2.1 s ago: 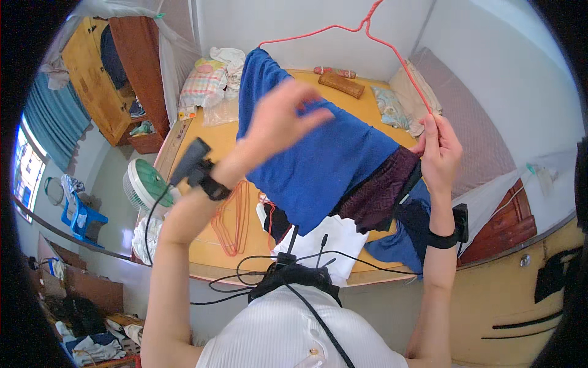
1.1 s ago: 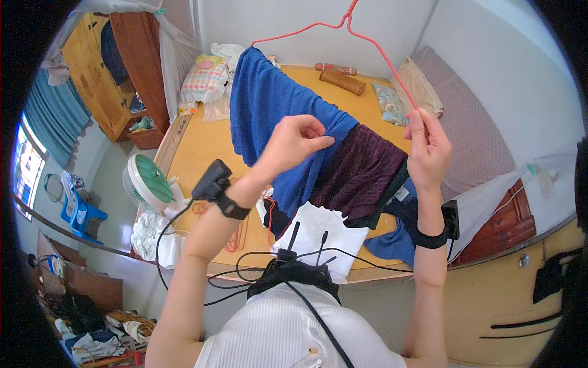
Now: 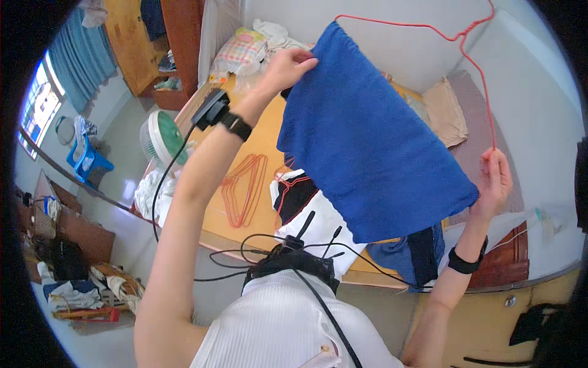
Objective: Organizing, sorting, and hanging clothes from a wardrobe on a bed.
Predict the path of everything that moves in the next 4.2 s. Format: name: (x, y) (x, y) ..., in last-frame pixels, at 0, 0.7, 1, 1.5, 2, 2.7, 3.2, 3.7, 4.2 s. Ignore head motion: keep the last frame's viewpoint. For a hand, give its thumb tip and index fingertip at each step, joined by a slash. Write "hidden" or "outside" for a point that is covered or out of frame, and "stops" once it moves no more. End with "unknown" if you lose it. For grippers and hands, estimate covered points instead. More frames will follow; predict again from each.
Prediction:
red hanger with blue towel and underwear: (379, 152) (388, 169) (388, 174) (386, 183) (373, 194) (384, 198) (397, 217) (398, 243) (412, 257)
red hangers with white and maroon clothes: (320, 230) (320, 230) (320, 230) (320, 230) (320, 230) (317, 216) (331, 215) (351, 200) (376, 171)
left hand: (316, 63)/(309, 59) (363, 47)/(364, 53) (376, 57)/(372, 52) (402, 87)/(397, 80) (436, 129)/(433, 136) (290, 183)/(287, 184) (293, 181)/(289, 181) (375, 177)/(375, 181) (459, 96)/(457, 101)
right hand: (494, 155)/(487, 154) (504, 192)/(497, 189) (503, 204)/(494, 205) (483, 205)/(477, 203) (436, 175)/(444, 161) (458, 196)/(459, 190) (460, 224)/(460, 220) (473, 240)/(469, 235) (509, 223)/(502, 216)

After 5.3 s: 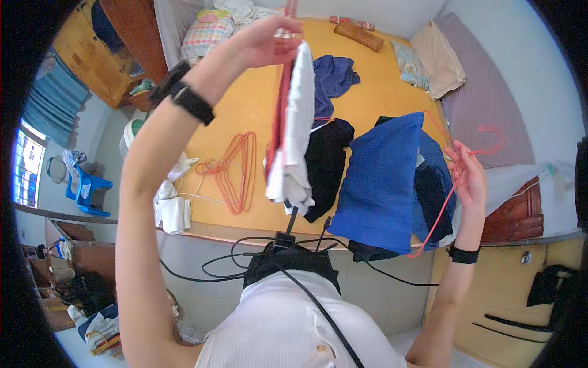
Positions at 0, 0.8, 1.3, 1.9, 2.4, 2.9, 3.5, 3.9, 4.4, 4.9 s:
red hanger with blue towel and underwear: (390, 189) (339, 153) (321, 151) (315, 147) (343, 117) (363, 114) (340, 159) (320, 192) (293, 218) (350, 212)
red hangers with white and maroon clothes: (289, 124) (205, 121) (190, 142) (190, 139) (197, 123) (191, 155) (203, 247) (242, 267) (200, 276) (213, 293)
red hanger with black and navy clothes: (327, 166) (327, 166) (299, 162) (302, 156) (354, 137) (365, 117) (335, 182) (315, 219) (285, 244) (334, 245)
red hanger with white buttoned garment: (284, 147) (284, 147) (275, 154) (272, 150) (310, 129) (315, 135) (284, 226) (284, 262) (227, 305) (254, 300)
left hand: (299, 30)/(300, 27) (161, 61)/(164, 56) (134, 98)/(123, 94) (139, 93)/(136, 88) (149, 83)/(149, 75) (161, 71)/(157, 75) (236, 60)/(229, 54) (293, 107)/(277, 66) (102, 173)/(115, 155) (103, 291)/(120, 296)
right hand: (466, 147)/(456, 143) (330, 114)/(331, 109) (288, 121)/(293, 121) (292, 115)/(298, 116) (354, 105)/(359, 101) (395, 54)/(397, 65) (343, 45)/(334, 48) (281, 78)/(267, 58) (220, 138)/(201, 111) (313, 147)/(309, 147)

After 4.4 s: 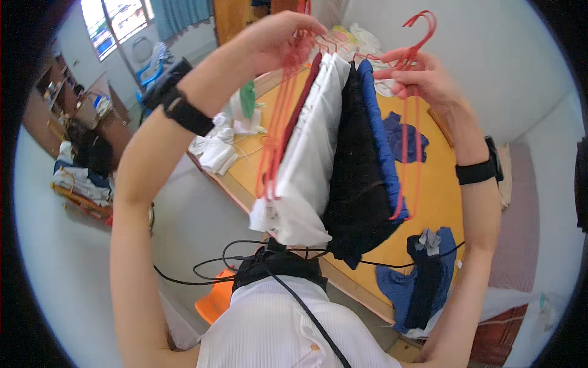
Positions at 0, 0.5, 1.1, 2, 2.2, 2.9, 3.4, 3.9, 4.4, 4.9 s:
red hanger with blue towel and underwear: (386, 143) (404, 181) (229, 39) outside outside outside outside outside outside outside
red hangers with white and maroon clothes: (289, 138) (261, 205) (113, 110) outside outside outside outside outside outside outside
red hanger with black and navy clothes: (356, 170) (377, 198) (214, 84) outside outside outside outside outside outside outside
red hanger with white buttoned garment: (311, 156) (275, 192) (157, 118) outside outside outside outside outside outside outside
left hand: (324, 28)/(328, 33) (270, 49)/(265, 68) outside outside outside outside outside outside outside outside
right hand: (393, 70)/(386, 58) (422, 108)/(413, 115) outside outside outside outside outside outside outside outside

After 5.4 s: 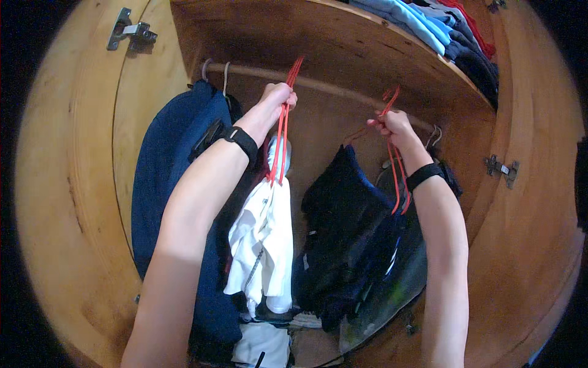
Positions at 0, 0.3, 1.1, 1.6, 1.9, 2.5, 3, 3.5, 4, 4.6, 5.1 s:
red hanger with blue towel and underwear: (386, 244) (385, 231) (395, 248) (392, 263) (399, 243) (399, 243) (399, 243) (400, 253) (406, 243) (431, 256) (432, 317)
red hangers with white and maroon clothes: (254, 230) (262, 222) (280, 257) (267, 264) (270, 261) (233, 252) (232, 250) (257, 239) stops
red hanger with black and navy clothes: (340, 235) (341, 223) (356, 245) (350, 257) (344, 272) (344, 272) (344, 272) (344, 272) (366, 261) (402, 255) (416, 314)
red hanger with white buttoned garment: (279, 235) (284, 223) (295, 246) (288, 253) (294, 255) (274, 249) (270, 244) (341, 308) stops
left hand: (287, 87)/(289, 87) (289, 92)/(292, 91) (310, 153)/(289, 150) (297, 145)/(294, 158) (291, 143)/(291, 155) (232, 136)/(238, 144) (228, 133)/(232, 142) (370, 156)/(355, 142) (399, 178)/(394, 179) (441, 187)/(426, 178) (405, 306)/(401, 286)
right hand: (379, 112)/(377, 113) (372, 111)/(370, 111) (388, 182)/(395, 167) (387, 179)/(400, 165) (299, 151)/(298, 168) (291, 162)/(292, 163) (269, 153)/(272, 154) (405, 158)/(410, 160) (421, 175)/(418, 178) (452, 180)/(455, 185) (448, 349)/(455, 335)

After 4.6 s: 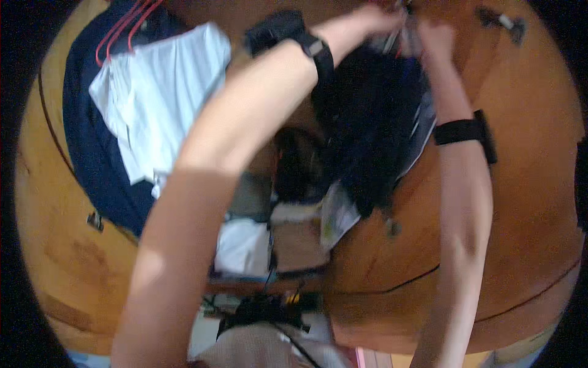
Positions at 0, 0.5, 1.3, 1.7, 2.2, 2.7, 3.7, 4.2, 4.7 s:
red hanger with blue towel and underwear: (400, 120) (378, 210) hidden hidden hidden hidden hidden hidden hidden
red hanger with black and navy clothes: (354, 115) (345, 199) hidden hidden hidden hidden hidden hidden hidden
left hand: (399, 22)/(378, 15) (299, 173)/(297, 135) outside unknown
right hand: (415, 13)/(425, 26) (410, 285)/(427, 260) unknown

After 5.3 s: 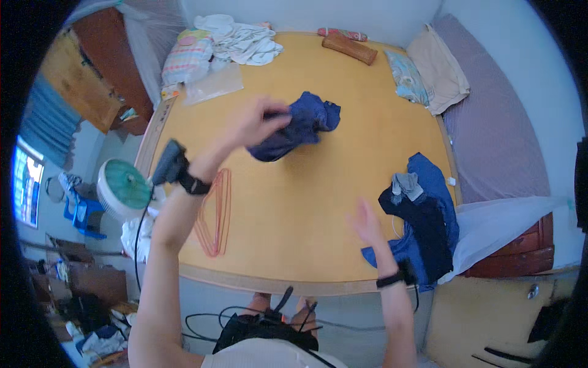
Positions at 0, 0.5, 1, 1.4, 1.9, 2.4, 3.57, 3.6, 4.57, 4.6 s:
navy button-up shirt: (296, 124) (249, 122) (277, 132) (224, 159) (242, 147) (316, 155) (343, 129) (346, 122) (338, 108) (338, 108)
right hand: (347, 217)/(360, 199) (306, 200)/(296, 181) (430, 194)/(419, 163) (319, 313)/(334, 273) (416, 195)/(405, 215) unknown

